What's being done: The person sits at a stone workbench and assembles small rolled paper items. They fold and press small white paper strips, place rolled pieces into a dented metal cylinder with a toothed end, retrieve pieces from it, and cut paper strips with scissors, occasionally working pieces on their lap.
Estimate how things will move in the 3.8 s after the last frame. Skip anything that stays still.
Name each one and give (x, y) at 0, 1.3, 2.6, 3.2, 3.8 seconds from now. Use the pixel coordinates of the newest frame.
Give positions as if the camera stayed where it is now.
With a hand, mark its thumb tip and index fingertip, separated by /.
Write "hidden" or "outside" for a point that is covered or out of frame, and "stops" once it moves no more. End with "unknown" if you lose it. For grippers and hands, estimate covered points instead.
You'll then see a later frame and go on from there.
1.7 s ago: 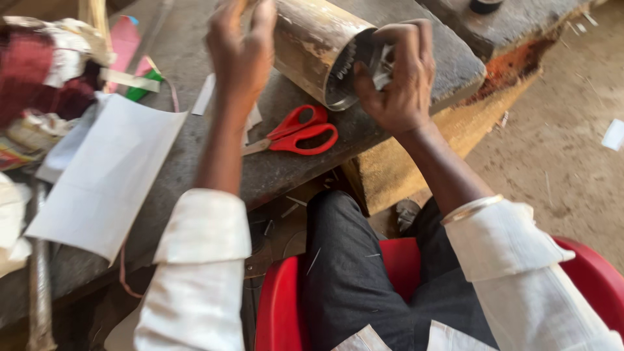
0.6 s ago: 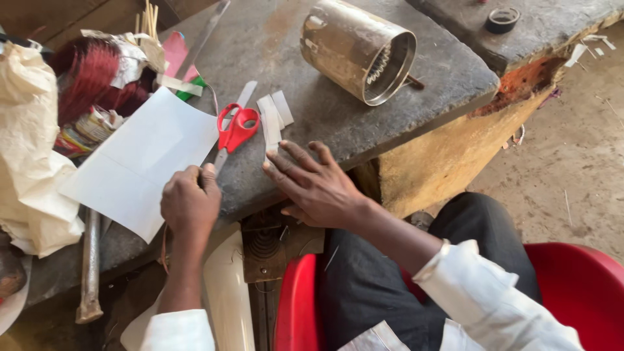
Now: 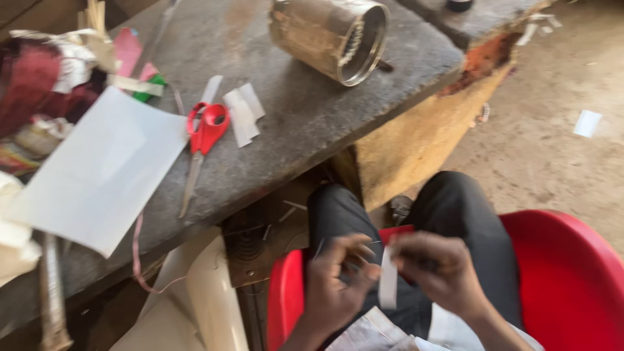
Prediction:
small white paper strip: (388, 278) (390, 294) (386, 252) (400, 284) (405, 285)
left hand: (370, 263)/(361, 244) (392, 263)/(389, 262) (384, 253)/(372, 241) (398, 259)/(397, 258) (400, 261)/(399, 257)
right hand: (396, 260)/(391, 244) (395, 270)/(393, 267) (398, 264)/(395, 260) (403, 264)/(400, 258) (403, 265)/(400, 259)

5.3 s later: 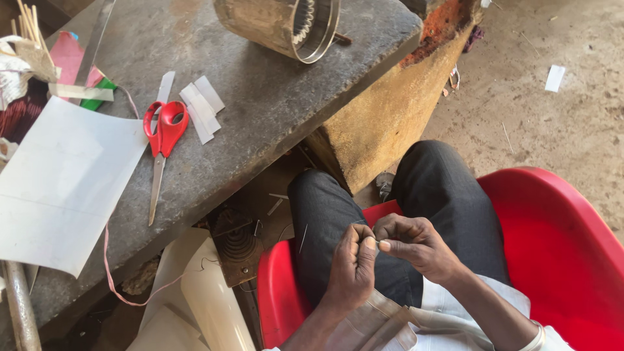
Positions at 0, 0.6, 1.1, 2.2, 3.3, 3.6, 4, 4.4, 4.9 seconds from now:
red-handled scissors: (162, 148) (159, 143) (164, 89) (382, 67) (382, 66) (385, 71) (386, 83) (391, 79) (385, 75)
small white paper strip: (377, 245) hidden hidden (265, 105) (268, 107) (268, 109) (276, 122) (275, 115) (267, 101)
left hand: (371, 239)/(373, 241) (325, 209)/(328, 206) (324, 209)/(325, 203) (297, 130)/(289, 99) (290, 126)/(284, 105) (289, 129)/(283, 105) (295, 139)/(296, 126) (266, 129)/(264, 125) (308, 151)/(289, 101)
right hand: (384, 246)/(381, 245) (182, 189)/(151, 187) (86, 105)/(66, 98) (297, 91)/(317, 80) (300, 99)/(314, 88) (298, 98)/(315, 85) (299, 86)/(322, 75) (307, 78)/(330, 69) (301, 92)/(321, 81)

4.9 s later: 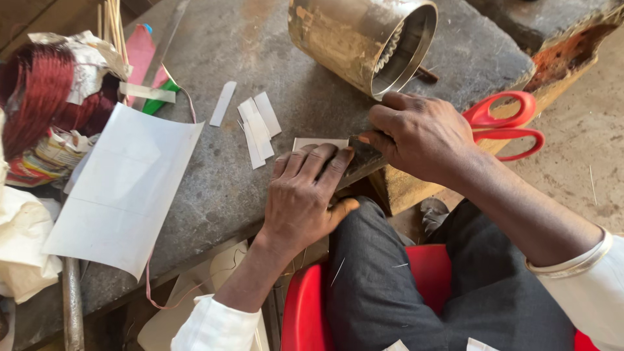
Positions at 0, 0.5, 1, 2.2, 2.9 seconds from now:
red-handled scissors: (466, 132) (454, 151) (470, 191) (262, 192) (258, 210)
small white paper strip: (321, 144) (319, 147) (321, 145) hidden (410, 272)
left hand: (356, 204)/(345, 149) (345, 190)/(344, 158) (347, 185)/(340, 151) (388, 273)/(383, 260) (392, 265)/(384, 263)
right hand: (361, 140)/(387, 130) (359, 146)/(375, 138) (343, 158)/(364, 148) (206, 208)/(219, 187) (407, 288)/(400, 262)

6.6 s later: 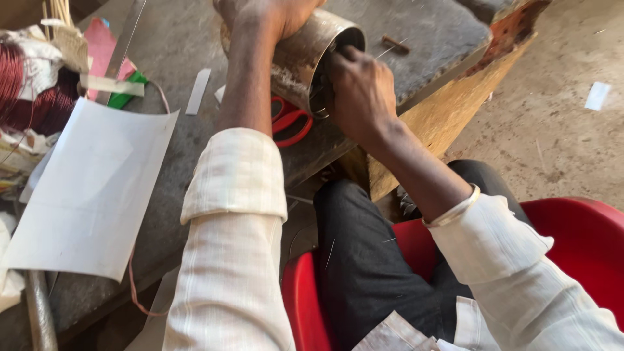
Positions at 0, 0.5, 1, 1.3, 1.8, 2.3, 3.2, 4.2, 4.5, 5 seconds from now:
dented metal cylinder with toothed end: (297, 54) (298, 56) (301, 56) (300, 56) (302, 56) (300, 40) (283, 54) (301, 39) (313, 36) (315, 35)
left hand: (304, 8)/(284, 8) (299, 10)/(282, 10) (298, 14)/(284, 15) (298, 14)/(286, 14) (292, 6)/(283, 6) (253, 11)/(255, 15) (252, 22)/(265, 27) (206, 1)/outside (326, 15)/outside (314, 15)/outside
right hand: (321, 78)/(329, 65) (323, 79)/(331, 64) (329, 68)/(331, 59) (331, 66)/(325, 59) (322, 72)/(323, 62) (334, 78)/(374, 6) (329, 77)/(346, 17) (377, 14)/outside (379, 7)/outside outside

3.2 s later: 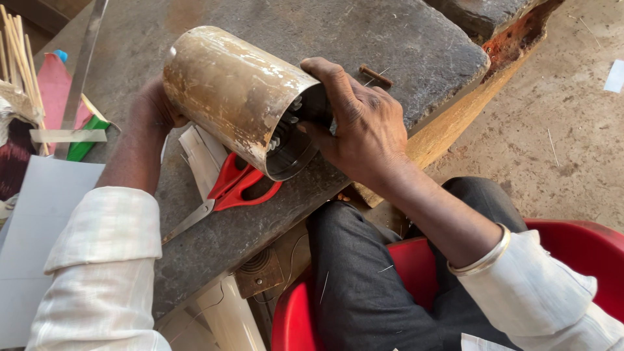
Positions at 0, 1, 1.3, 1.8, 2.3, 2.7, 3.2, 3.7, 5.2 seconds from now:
dented metal cylinder with toothed end: (249, 99) (260, 95) (274, 91) (274, 97) (264, 111) stops
red-handled scissors: (226, 192) (226, 192) (226, 192) (226, 192) (231, 218) (133, 222) (143, 263) stops
small white paper strip: (161, 144) (161, 144) (161, 144) (161, 144) (161, 144) (161, 144) (174, 112) (290, 276) outside
left hand: (215, 55)/(232, 56) (150, 49)/(118, 7) (287, 67)/(282, 23) (271, 70)/(241, 10) (266, 200)/(256, 183) (184, 188)/(180, 181) (179, 108)/(154, 108) (273, 259)/(273, 252) (395, 315)/(397, 305)
right hand: (301, 126)/(312, 64) (347, 66)/(371, 11) (346, 64)/outside (419, 23)/outside (389, 42)/(377, 35) (373, 68)/(377, 54) (461, 229)/(463, 221) (459, 280)/(457, 272) (404, 319)/(404, 309)

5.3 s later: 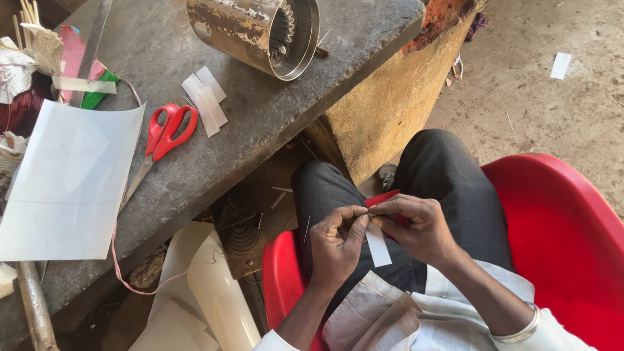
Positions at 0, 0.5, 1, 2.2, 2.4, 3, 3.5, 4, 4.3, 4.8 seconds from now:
red-handled scissors: (160, 146) (160, 146) (160, 146) (160, 146) (160, 146) (160, 146) (160, 146) (160, 146) (160, 146) (168, 128)
small white paper strip: (376, 243) (374, 247) (369, 235) (376, 231) (374, 236) (374, 242) (374, 245) (380, 240) (357, 209) hidden
left hand: (366, 217)/(366, 212) (367, 218)/(366, 215) (364, 215)/(362, 213) (376, 222)/(374, 214) (368, 218)/(369, 212) (367, 218)/(368, 213) (368, 218)/(368, 215) (382, 223)/(385, 224) (349, 186)/(358, 188) (370, 195)/(354, 177)
right hand: (374, 223)/(373, 211) (373, 224)/(375, 216) (374, 221)/(375, 216) (383, 214)/(377, 201) (378, 221)/(372, 208) (378, 223)/(372, 215) (376, 222)/(375, 216) (391, 232)/(391, 229) (338, 199)/(323, 167) (138, 171)/(136, 165)

